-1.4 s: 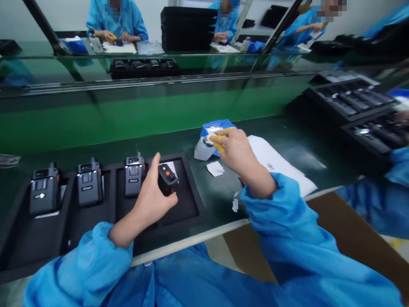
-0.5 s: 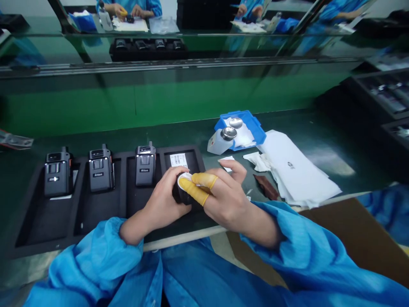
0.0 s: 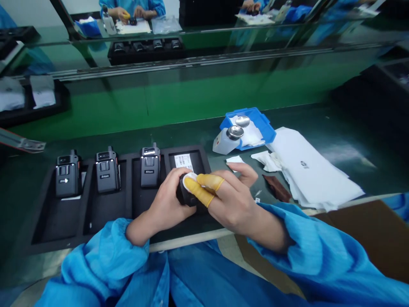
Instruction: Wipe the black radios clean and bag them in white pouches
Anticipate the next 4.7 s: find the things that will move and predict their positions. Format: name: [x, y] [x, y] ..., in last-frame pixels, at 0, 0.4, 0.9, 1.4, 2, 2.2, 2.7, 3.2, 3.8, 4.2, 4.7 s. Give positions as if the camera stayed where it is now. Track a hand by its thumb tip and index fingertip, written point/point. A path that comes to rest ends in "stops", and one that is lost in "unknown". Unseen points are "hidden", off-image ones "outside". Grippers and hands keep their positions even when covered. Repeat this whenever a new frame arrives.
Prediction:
black radio: [187, 191] [184, 191] [184, 187] [184, 190] [185, 194] [187, 195] [185, 193] [185, 190] [186, 162] [183, 158] [183, 158]
black radio: [150, 166] [150, 166] [150, 166] [150, 166] [150, 166] [150, 166] [150, 166] [150, 166] [150, 166] [158, 163] [138, 179]
small white wipe: [189, 179] [185, 180] [190, 171] [196, 171] [190, 192] [194, 194] [188, 184] [204, 181] [205, 190] [249, 137] [226, 133]
left hand: [188, 201]/[191, 173] [191, 200]/[192, 172] [188, 197]/[186, 169] [185, 199]/[190, 175] [187, 202]/[193, 179] [189, 203]/[195, 180] [189, 201]/[194, 177] [189, 197]/[192, 174] [196, 152]/[181, 130] [164, 158]/[148, 135] [152, 187]/[140, 156]
right hand: [205, 186]/[192, 192] [203, 185]/[193, 192] [206, 183]/[200, 195] [213, 179]/[205, 188] [213, 190]/[192, 195] [218, 192]/[192, 193] [213, 187]/[194, 192] [223, 191]/[212, 194] [218, 200]/[207, 199] [259, 152]/[245, 148] [234, 141]/[225, 140]

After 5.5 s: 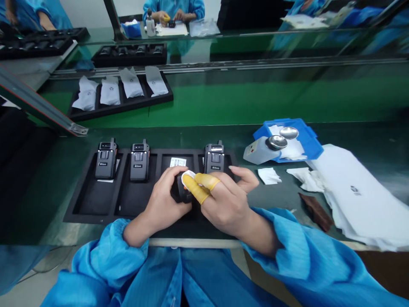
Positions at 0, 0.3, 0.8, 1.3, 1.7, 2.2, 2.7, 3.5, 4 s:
black radio: [183, 188] [183, 188] [184, 188] [179, 188] [183, 191] [177, 190] [179, 191] [176, 165] [174, 155]
small white wipe: [188, 178] [185, 177] [188, 184] [183, 177] [192, 180] [184, 182] [200, 184] [208, 199] [208, 199]
left hand: [186, 197]/[187, 171] [184, 197]/[187, 171] [183, 198]/[189, 172] [189, 197]/[188, 171] [189, 198]/[191, 173] [188, 197]/[188, 173] [185, 197]/[187, 173] [189, 162]/[172, 131] [160, 152]/[145, 131]
right hand: [204, 187]/[189, 189] [206, 182]/[189, 185] [210, 182]/[191, 190] [197, 186]/[187, 187] [207, 192]/[197, 197] [204, 192]/[191, 197] [218, 192]/[210, 202] [225, 211]/[218, 217] [223, 209]/[216, 214]

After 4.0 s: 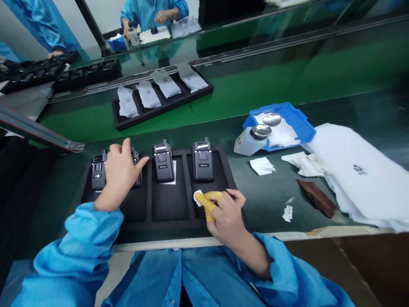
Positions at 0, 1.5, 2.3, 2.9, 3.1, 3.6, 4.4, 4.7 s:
black radio: [134, 167] [125, 190] [123, 191] [130, 190] [132, 189] [129, 192] [123, 193] [123, 191]
small white wipe: [198, 198] [127, 179] [120, 183] [130, 183] [134, 182] [123, 186] [146, 187] [161, 195]
left hand: [148, 158]/[132, 140] [132, 198]/[127, 176] [130, 198]/[126, 177] [135, 196]/[133, 176] [134, 197]/[133, 176] [134, 198]/[131, 177] [130, 199]/[126, 178] [130, 197]/[126, 176]
right hand: [213, 206]/[206, 211] [136, 182]/[127, 185] [135, 183]/[120, 187] [141, 189]/[140, 201] [145, 188]/[144, 199] [137, 185]/[127, 192] [163, 188]/[149, 194] [173, 197]/[171, 208]

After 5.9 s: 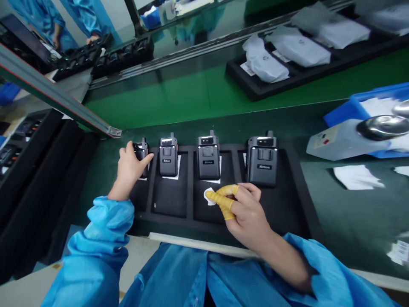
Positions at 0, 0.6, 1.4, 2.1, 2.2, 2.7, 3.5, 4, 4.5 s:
black radio: [141, 158] [135, 179] [132, 182] [133, 181] [132, 183] [134, 181] stops
small white wipe: [210, 196] [152, 172] [135, 174] [134, 174] [127, 177] [146, 167] [135, 184] [157, 175] [131, 176]
left hand: [150, 155]/[132, 141] [147, 186]/[140, 163] [141, 188]/[137, 166] stops
right hand: [228, 201]/[218, 207] [165, 174]/[149, 176] [146, 169]/[131, 177] [144, 172]/[134, 178] [135, 177]/[132, 182] [149, 169]/[150, 176] [149, 179]/[131, 188] [168, 171]/[157, 179] [140, 176]/[136, 183]

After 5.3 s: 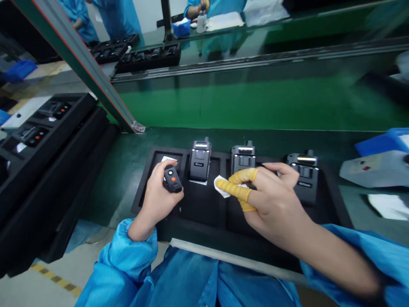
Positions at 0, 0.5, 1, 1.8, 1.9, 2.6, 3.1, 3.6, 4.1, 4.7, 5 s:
black radio: [172, 179] [170, 162] stops
small white wipe: [222, 186] [373, 201] [403, 231] outside stops
small white wipe: [390, 206] [390, 206] [390, 206] [379, 201] [369, 200] outside [302, 158] [305, 158] [316, 158] [309, 161] [296, 185]
left hand: [177, 186]/[174, 164] [181, 159]/[170, 148] [263, 212]/[270, 188] [310, 226]/[316, 216] [304, 223]/[310, 205] [318, 235]/[324, 217] [320, 236]/[320, 217] [315, 232]/[319, 219] [317, 234]/[319, 219] stops
right hand: [242, 188]/[223, 194] [345, 205]/[334, 182] outside/[378, 228] outside/[405, 214] outside/[392, 216] outside [334, 163]/[317, 171] [336, 164]/[323, 175] [356, 166]/[343, 181] [358, 166]/[336, 175] [334, 194]/[314, 195]

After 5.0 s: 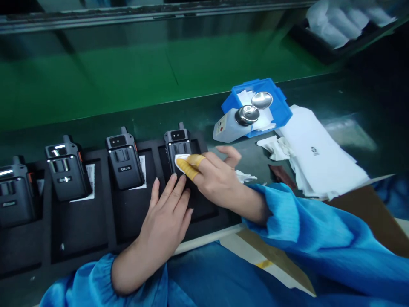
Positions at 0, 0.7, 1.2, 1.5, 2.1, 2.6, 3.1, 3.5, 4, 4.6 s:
small white wipe: [181, 160] [190, 159] [197, 158] [251, 108] [166, 125] [118, 144] [122, 137] [123, 141] [121, 135] [112, 144]
left hand: [189, 206]/[190, 190] [189, 206]/[190, 191] [189, 206]/[190, 192] [189, 207]/[191, 193] [139, 213]/[140, 195] [138, 210]/[140, 192] [139, 210]/[142, 193] stops
right hand: [192, 166]/[186, 169] [199, 167]/[197, 177] [209, 167]/[206, 177] [264, 121]/[254, 125] [183, 134]/[169, 131] [125, 144]/[128, 151] [126, 139]/[127, 145] [129, 143]/[133, 149] [131, 142]/[139, 154] [119, 147]/[126, 151]

